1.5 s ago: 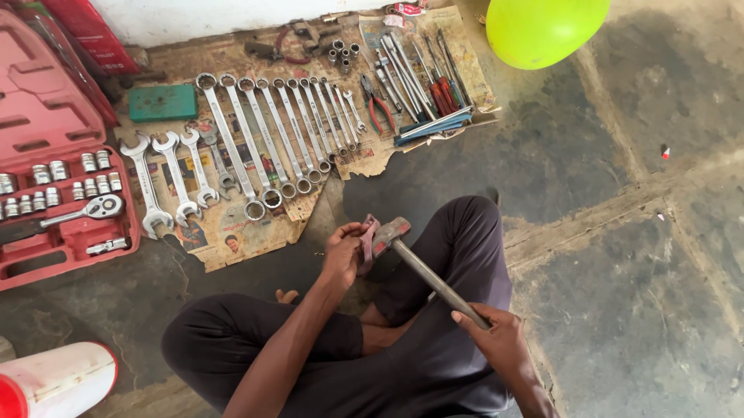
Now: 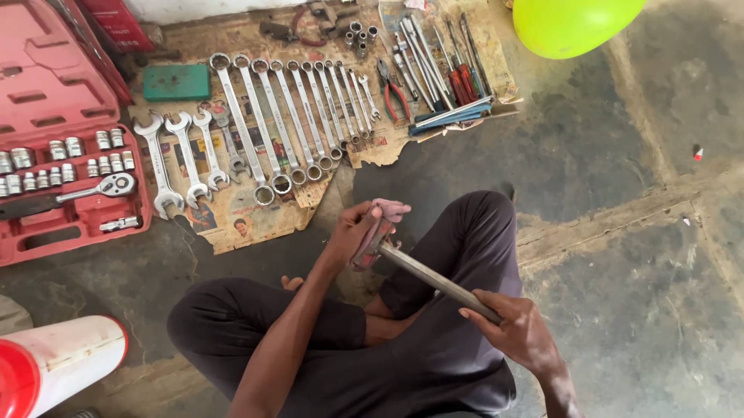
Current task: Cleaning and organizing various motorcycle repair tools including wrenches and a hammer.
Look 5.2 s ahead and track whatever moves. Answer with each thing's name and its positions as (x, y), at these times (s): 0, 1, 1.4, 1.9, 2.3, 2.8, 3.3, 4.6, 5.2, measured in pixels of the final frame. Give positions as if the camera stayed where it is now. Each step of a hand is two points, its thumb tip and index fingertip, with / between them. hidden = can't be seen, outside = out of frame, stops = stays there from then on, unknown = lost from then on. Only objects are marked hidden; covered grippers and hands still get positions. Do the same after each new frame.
small sledgehammer with metal handle: (425, 275) (421, 292) (423, 293) (423, 293) (429, 304) (432, 296) (422, 291) (383, 251) (385, 257)
pink cleaning rag: (379, 226) (373, 239) (367, 228) (378, 241) (393, 270) (395, 251) (381, 229) (362, 213) (364, 210)
left hand: (377, 206)/(395, 209) (372, 214)/(388, 235) (372, 219)/(378, 233) (377, 215)/(384, 241) (376, 222)/(397, 247) (382, 214)/(394, 240) (346, 210)/(377, 217) (353, 207)/(370, 208) (348, 206)/(371, 192)
right hand: (465, 315)/(472, 293) (465, 320)/(469, 299) (465, 326)/(470, 302) (466, 323)/(471, 299) (481, 337)/(476, 326) (478, 331)/(483, 313) (463, 329)/(469, 314) (403, 288)/(415, 277) (412, 292)/(392, 308)

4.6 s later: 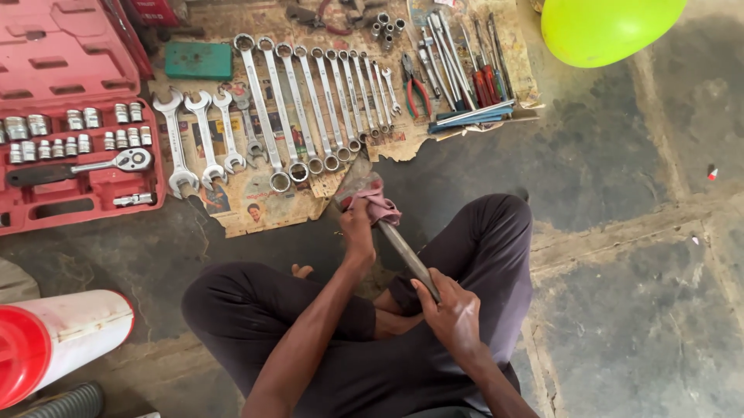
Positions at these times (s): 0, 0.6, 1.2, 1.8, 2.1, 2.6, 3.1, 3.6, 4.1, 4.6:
small sledgehammer with metal handle: (396, 243) (398, 249) (403, 232) (385, 234) (389, 232) (390, 248) (388, 273) (382, 273) (377, 281) (376, 283)
pink cleaning rag: (374, 203) (377, 201) (382, 197) (316, 177) (351, 183) (345, 192) (372, 185) (389, 195) (387, 206) (369, 222)
left hand: (365, 197)/(382, 199) (362, 196)/(385, 183) (374, 193)/(382, 198) (293, 164)/(305, 173) (349, 176)/(347, 169) (351, 178)/(354, 172) (378, 179)/(382, 178) (391, 201)/(391, 197) (388, 203)/(388, 197) (381, 214)/(373, 210)
right hand: (415, 281)/(428, 270) (423, 285)/(403, 300) (423, 283)/(413, 287) (414, 282)/(404, 286) (413, 283)/(411, 279) (401, 293)/(394, 293) (377, 302)/(379, 302) (373, 302)/(379, 304) (368, 304)/(373, 308) (368, 305)/(376, 313)

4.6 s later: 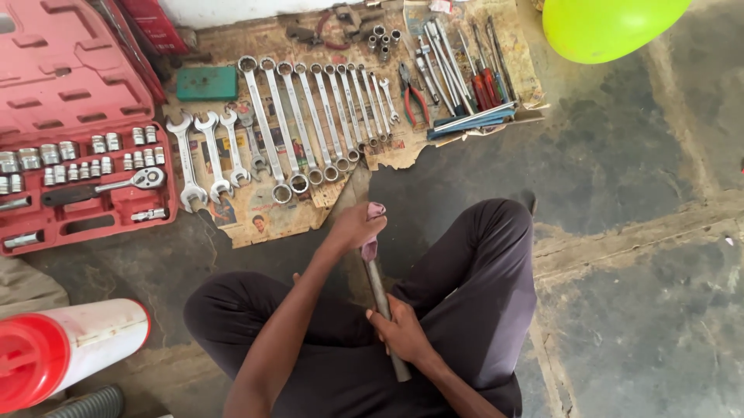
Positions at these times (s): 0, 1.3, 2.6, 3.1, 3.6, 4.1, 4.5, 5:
small sledgehammer with metal handle: (377, 288) (372, 290) (397, 301) (412, 291) (409, 286) (418, 287) (413, 285) (407, 286)
pink cleaning rag: (372, 229) (347, 241) (407, 235) (378, 255) (418, 244) (410, 249) (412, 257) (399, 241)
left hand: (383, 220)/(376, 217) (355, 204)/(350, 209) (390, 206)/(380, 185) (365, 233)/(357, 234) (398, 231)/(411, 233) (387, 243)/(406, 239) (406, 252)/(415, 264) (381, 235)/(391, 231)
right hand: (369, 309)/(377, 317) (367, 316)/(376, 312) (387, 320)/(390, 323) (402, 313)/(399, 314) (400, 308)/(399, 307) (415, 308)/(414, 313) (402, 308)/(400, 311) (396, 309)/(401, 313)

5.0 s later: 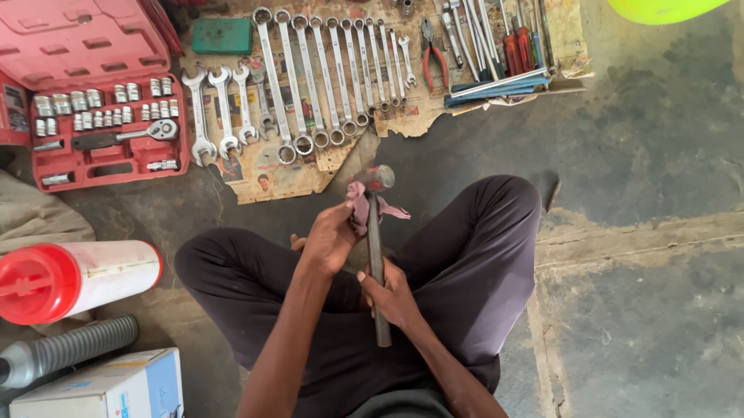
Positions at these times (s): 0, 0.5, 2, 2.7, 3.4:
pink cleaning rag: (367, 207) (373, 207) (344, 309) (339, 298) (367, 266)
left hand: (348, 200)/(361, 197) (369, 200)/(380, 201) (353, 305)/(341, 319) (338, 282)/(349, 290) (366, 272)/(357, 255)
right hand: (359, 273)/(367, 277) (351, 274)/(356, 272) (415, 217)/(413, 219) (413, 223)/(421, 224) (419, 220)/(424, 228)

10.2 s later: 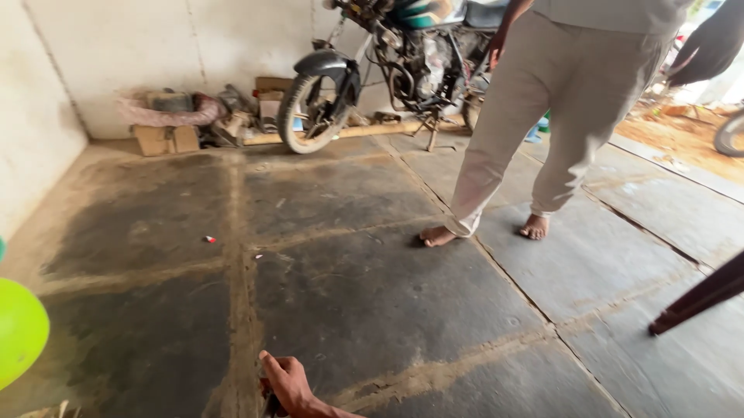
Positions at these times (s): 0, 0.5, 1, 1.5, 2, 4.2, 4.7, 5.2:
small sledgehammer with metal handle: (271, 408) outside outside outside outside outside stops
right hand: (264, 351)/(269, 381) (227, 366)/(231, 399) outside outside outside outside outside outside

